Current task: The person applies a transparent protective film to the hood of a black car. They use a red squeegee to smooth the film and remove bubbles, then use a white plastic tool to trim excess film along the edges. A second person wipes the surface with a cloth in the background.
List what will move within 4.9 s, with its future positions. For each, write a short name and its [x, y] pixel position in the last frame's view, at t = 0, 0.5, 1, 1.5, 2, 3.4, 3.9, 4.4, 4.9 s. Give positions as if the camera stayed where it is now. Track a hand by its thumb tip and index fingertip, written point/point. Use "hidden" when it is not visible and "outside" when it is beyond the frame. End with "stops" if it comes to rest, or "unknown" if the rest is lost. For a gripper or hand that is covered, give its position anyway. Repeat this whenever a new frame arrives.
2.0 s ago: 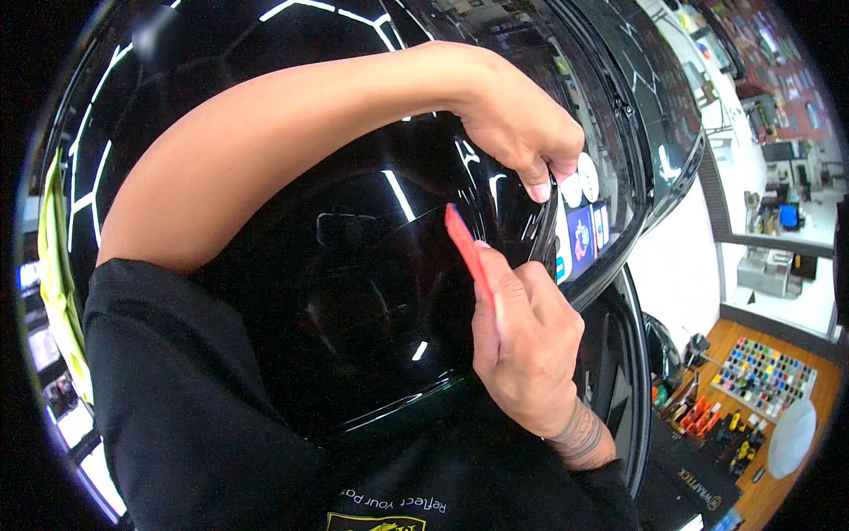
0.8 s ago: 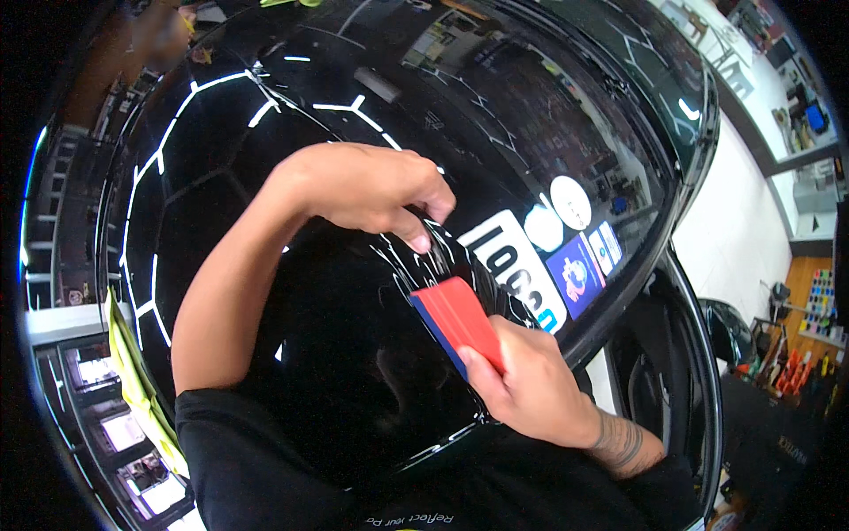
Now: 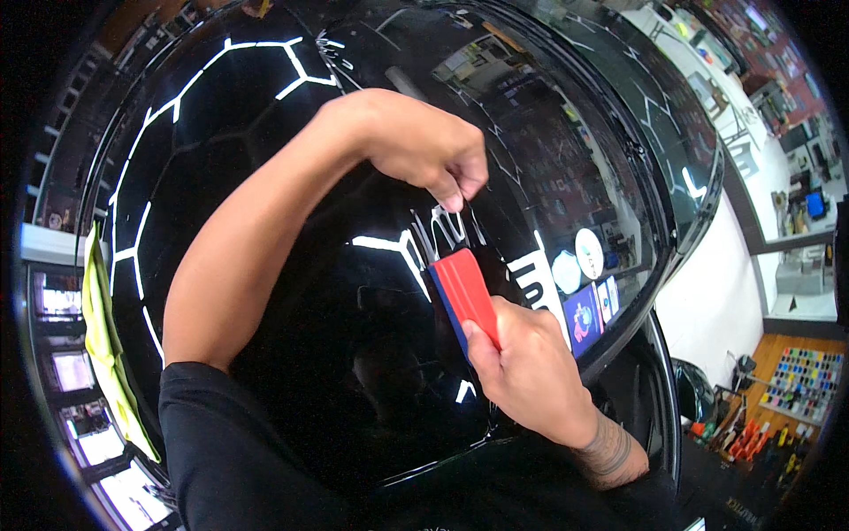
red squeegee with blue felt edge: [467, 303] [471, 299] [481, 297] [473, 273] [436, 218] [400, 146] [385, 121] [364, 90] [358, 72]
glossy black wrap film: [365, 272] [363, 288] [361, 314] [362, 328] [365, 309] [360, 275] stops
left hand: [452, 212]/[448, 203] [458, 210]/[445, 200] [451, 225]/[451, 201] [470, 221]/[475, 200] [424, 149]/[412, 136] [252, 94]/[259, 89] [255, 89]/[259, 83] [255, 93]/[257, 90] [259, 98]/[261, 95]
right hand: [468, 324]/[478, 324] [471, 323]/[484, 327] [479, 316]/[492, 318] [470, 295]/[476, 289] [442, 249]/[457, 246] [406, 178]/[424, 188] [391, 145]/[411, 151] [369, 115]/[385, 122] [366, 87]/[374, 92]

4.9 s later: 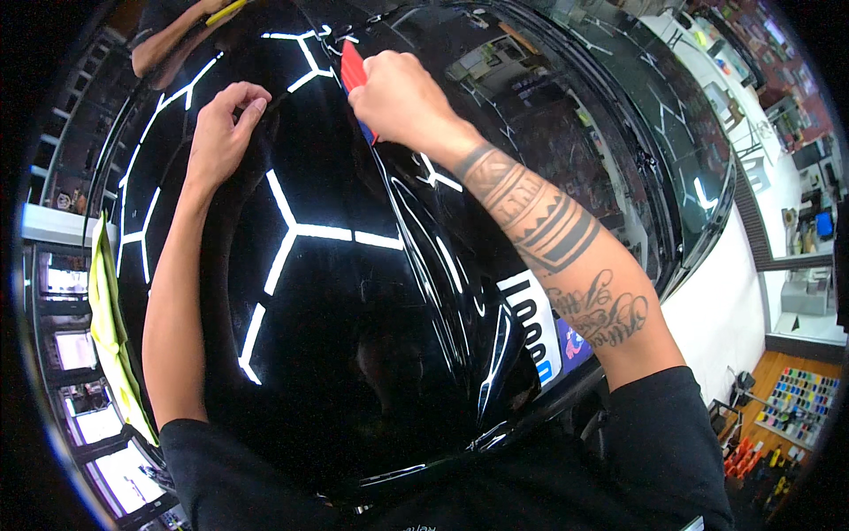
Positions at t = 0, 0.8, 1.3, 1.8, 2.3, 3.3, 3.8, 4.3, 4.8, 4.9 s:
red squeegee with blue felt edge: [354, 77] [330, 44] [355, 3] [340, 34] [332, 51] [266, 64] [290, 61] [300, 77] [319, 66] [309, 79]
glossy black wrap film: [325, 259] [325, 259] [325, 259] [325, 259] [325, 259] [323, 191] [320, 181] [305, 208] stops
left hand: [257, 102]/[260, 98] [255, 110]/[258, 107] [251, 109]/[251, 109] [257, 108]/[256, 107] [265, 104]/[262, 104] [270, 60]/[257, 49] [285, 50]/[266, 40] [306, 29]/[287, 28] [314, 38]/[286, 19] [303, 49]/[282, 29]
right hand: [361, 93]/[371, 98] [336, 46]/[340, 59] [354, 1]/[342, 2] [338, 19]/[358, 22] [315, 33]/[321, 38] [407, 216]/[432, 206] [414, 187]/[426, 182] [307, 55]/[322, 51] [324, 47]/[328, 54] [319, 61]/[325, 70]

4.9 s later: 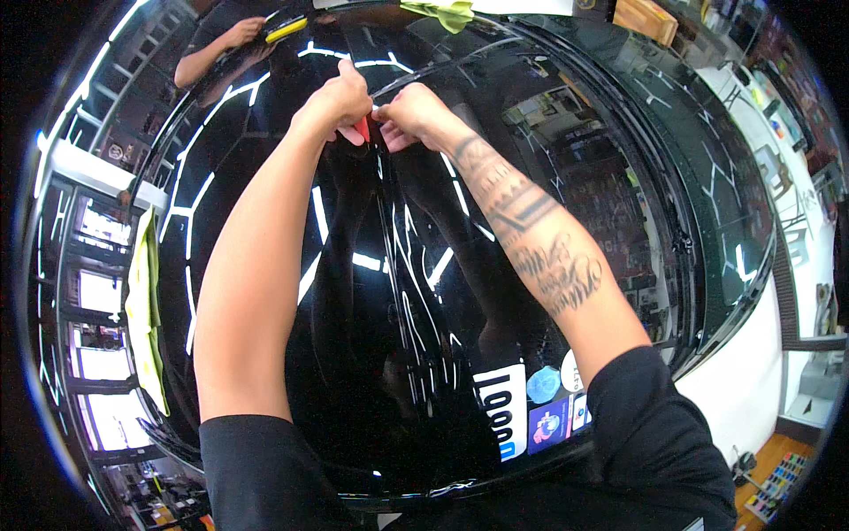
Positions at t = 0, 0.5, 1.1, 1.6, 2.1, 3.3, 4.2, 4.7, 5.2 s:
red squeegee with blue felt edge: [362, 127] [355, 120] [351, 113] [351, 123] [355, 153] [384, 269] [401, 363] [390, 399] hidden
glossy black wrap film: [345, 259] [348, 281] stops
left hand: [357, 99]/[340, 70] [361, 106]/[351, 68] [356, 117]/[348, 73] [357, 130]/[358, 84] [353, 163]/[366, 111] [376, 279]/[389, 206] [401, 386]/[383, 327] [404, 415]/[356, 376] [409, 389]/[382, 337]
right hand: [373, 113]/[377, 123] [510, 239]/[498, 237] [562, 270]/[549, 267] [565, 284]/[552, 282] [566, 284]/[554, 282] unknown

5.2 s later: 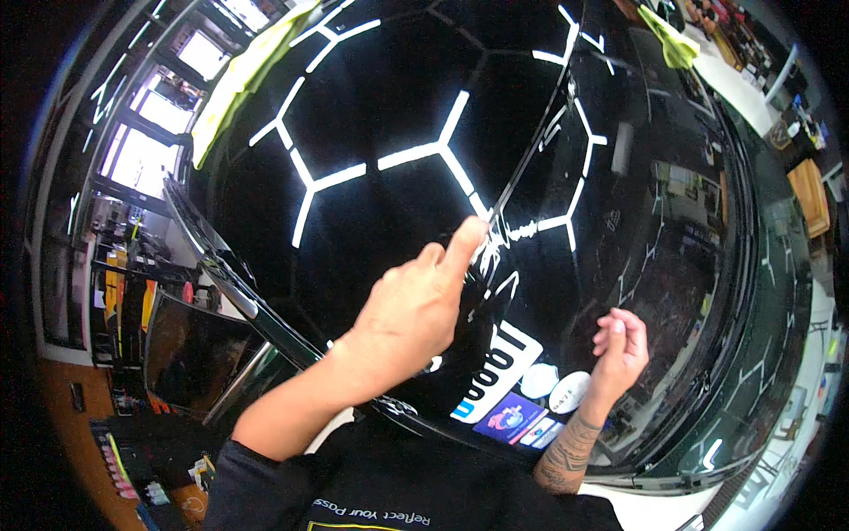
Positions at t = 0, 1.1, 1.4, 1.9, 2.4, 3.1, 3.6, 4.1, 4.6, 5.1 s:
red squeegee with blue felt edge: hidden [465, 256] [461, 260] [456, 255] [479, 241] [484, 231] [499, 204] [479, 204] [499, 203] [493, 203]
glossy black wrap film: [398, 179] [425, 191] [419, 176] [398, 173] [428, 180] [421, 174] [408, 154] [413, 145] [423, 145] [411, 140]
left hand: [443, 285]/[465, 220] [445, 280]/[465, 226] [445, 278]/[464, 224] [446, 265]/[458, 211] [462, 257]/[482, 209] [465, 247]/[479, 202] [482, 225]/[495, 181] [474, 216]/[477, 164] [486, 218]/[497, 176] [481, 224]/[488, 173]
right hand: [615, 321]/[611, 313] [466, 349]/[492, 361] [466, 325]/[477, 328] [469, 329]/[486, 350] [466, 340]/[480, 353] [472, 338]/[484, 355] [473, 340]/[487, 361] [476, 330]/[484, 352] [487, 309]/[489, 318] [528, 185]/[534, 216]

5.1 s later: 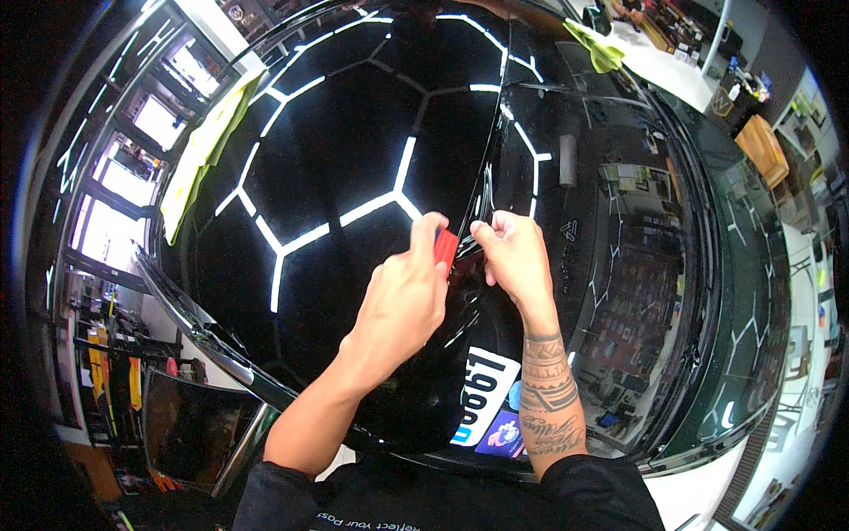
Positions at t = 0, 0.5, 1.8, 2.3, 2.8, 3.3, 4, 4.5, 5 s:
red squeegee with blue felt edge: [446, 250] [443, 229] [419, 318] [421, 315] [413, 334] [406, 351] [395, 370] [393, 384] [333, 391]
glossy black wrap film: [365, 206] [367, 193] [360, 256] [356, 255] [351, 273] [352, 268] [345, 279] [348, 293] [351, 279]
left hand: [439, 270]/[436, 224] [431, 237]/[431, 191] [411, 338]/[409, 302] [412, 334]/[410, 304] [408, 356]/[406, 330] [398, 367]/[395, 340] [391, 387]/[387, 361] [390, 402]/[384, 377] [335, 384]/[311, 349]
right hand: [476, 225]/[486, 251] [470, 235]/[480, 243] [439, 367]/[453, 385] [416, 424]/[426, 412] [415, 434]/[409, 423] [406, 452]/[396, 455] [422, 447]/[413, 459] [427, 452]/[413, 459] [444, 440]/[446, 453]

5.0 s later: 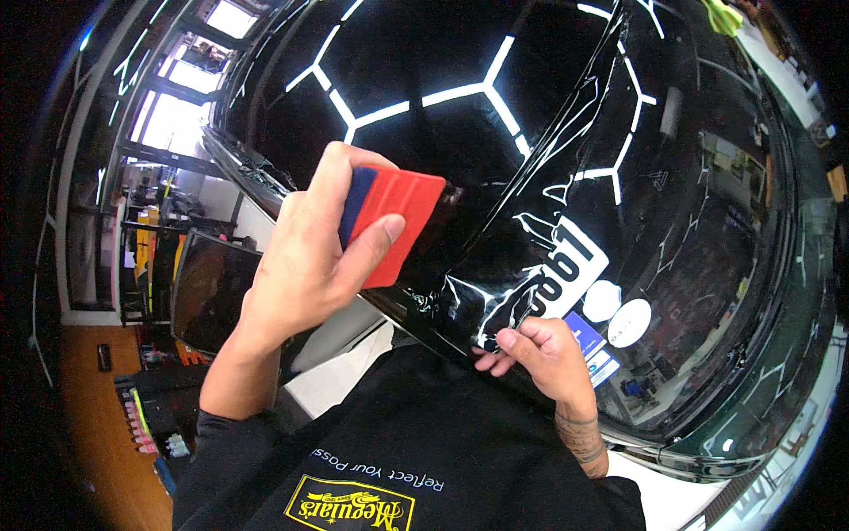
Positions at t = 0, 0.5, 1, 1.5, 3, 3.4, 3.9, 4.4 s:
red squeegee with blue felt edge: [391, 223] [319, 87] [327, 24] [333, 46] stops
glossy black wrap film: [431, 146] [524, 91] stops
slim silver utility knife: hidden hidden outside [688, 19] [645, 23] [643, 16] [640, 6] hidden
left hand: [396, 214]/[377, 165] [315, 76]/[312, 50] [341, 16]/outside outside [648, 9]/[651, 16] [646, 11]/[651, 15] [645, 12]/[651, 14] [646, 6]/[656, 4]
right hand: [497, 335]/[492, 352] outside [698, 40]/[694, 28] [693, 47]/[686, 52] [653, 43]/[656, 57] [649, 28]/[657, 34] [645, 13]/[652, 17] outside

